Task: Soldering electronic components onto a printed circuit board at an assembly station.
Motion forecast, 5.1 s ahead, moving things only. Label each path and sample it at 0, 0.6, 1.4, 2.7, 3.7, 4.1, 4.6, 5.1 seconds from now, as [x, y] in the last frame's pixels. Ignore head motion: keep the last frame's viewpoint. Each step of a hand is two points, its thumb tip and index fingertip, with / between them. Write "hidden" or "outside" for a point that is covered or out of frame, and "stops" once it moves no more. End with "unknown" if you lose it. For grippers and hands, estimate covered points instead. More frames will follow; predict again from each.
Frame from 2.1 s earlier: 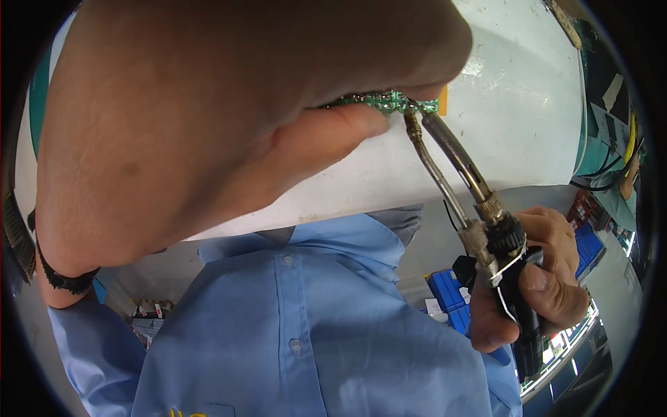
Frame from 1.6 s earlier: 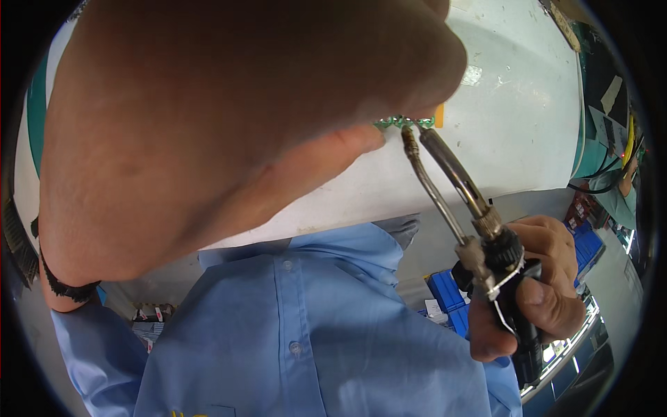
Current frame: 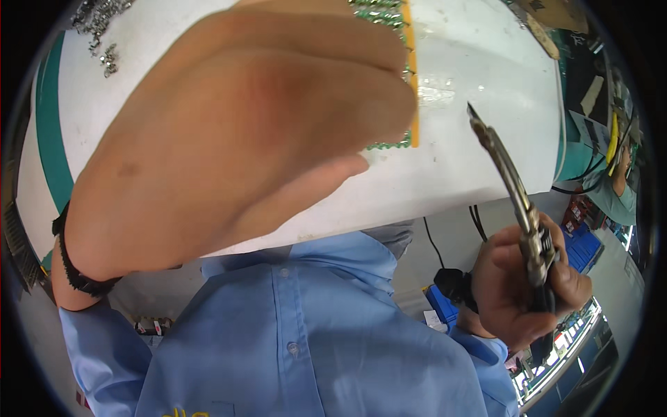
soldering iron with black handle: [536, 245] [541, 233] [563, 151] [554, 230] [491, 238] [494, 238] [492, 246] [495, 241]
left hand: [357, 161]/[391, 123] [376, 166]/[393, 118] [123, 48]/[116, 36] [437, 136]/[434, 120] unknown
right hand: [542, 337]/[558, 263] [547, 322]/[563, 249] [557, 234]/[578, 160] [513, 308]/[557, 245] [475, 342]/[506, 260] [477, 338]/[506, 259] [472, 353]/[509, 267] [482, 355]/[511, 264]

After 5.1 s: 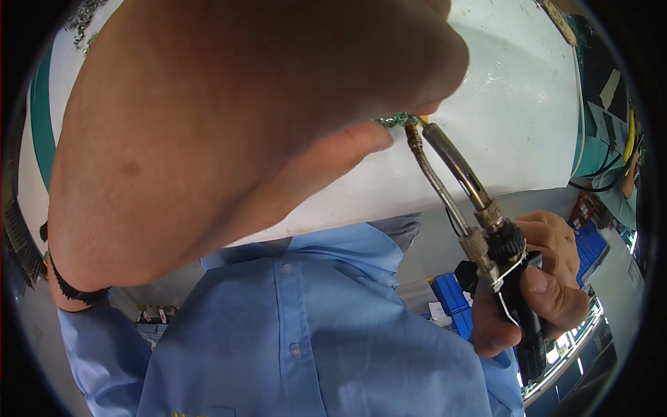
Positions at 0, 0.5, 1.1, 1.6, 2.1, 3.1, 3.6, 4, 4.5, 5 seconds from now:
soldering iron with black handle: [504, 244] [508, 247] [519, 246] [570, 213] [569, 191] [582, 190] [589, 186] [588, 171] [583, 170] [587, 177]
green circuit board panel with yellow edges: [394, 121] [394, 121] [394, 121] [394, 121] [394, 121] outside hidden hidden hidden hidden
right hand: [478, 376]/[522, 274] [489, 371]/[528, 280] [506, 359]/[546, 272] [571, 311]/[597, 235] [580, 290]/[604, 210] [553, 242]/[592, 193] [580, 213]/[594, 168] [583, 212]/[592, 157] [577, 220]/[589, 171] [590, 195]/[595, 145]

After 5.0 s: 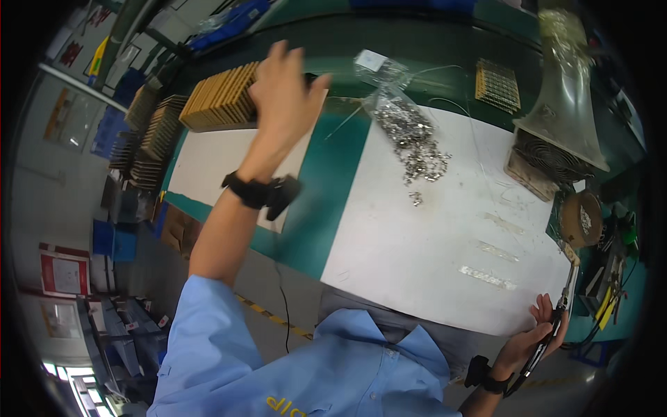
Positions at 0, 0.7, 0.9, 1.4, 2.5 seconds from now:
green circuit board panel with yellow edges: hidden [247, 83] [246, 86] [246, 86] [453, 251]
left hand: [330, 80]/[303, 51] [244, 93]/[245, 90] [242, 97]/[243, 95] [238, 88]/[238, 84] [436, 273]/[440, 271]
right hand: [551, 325]/[565, 308] [545, 314]/[556, 303] [542, 312]/[554, 301] [545, 311]/[555, 303] [545, 316]/[558, 308]

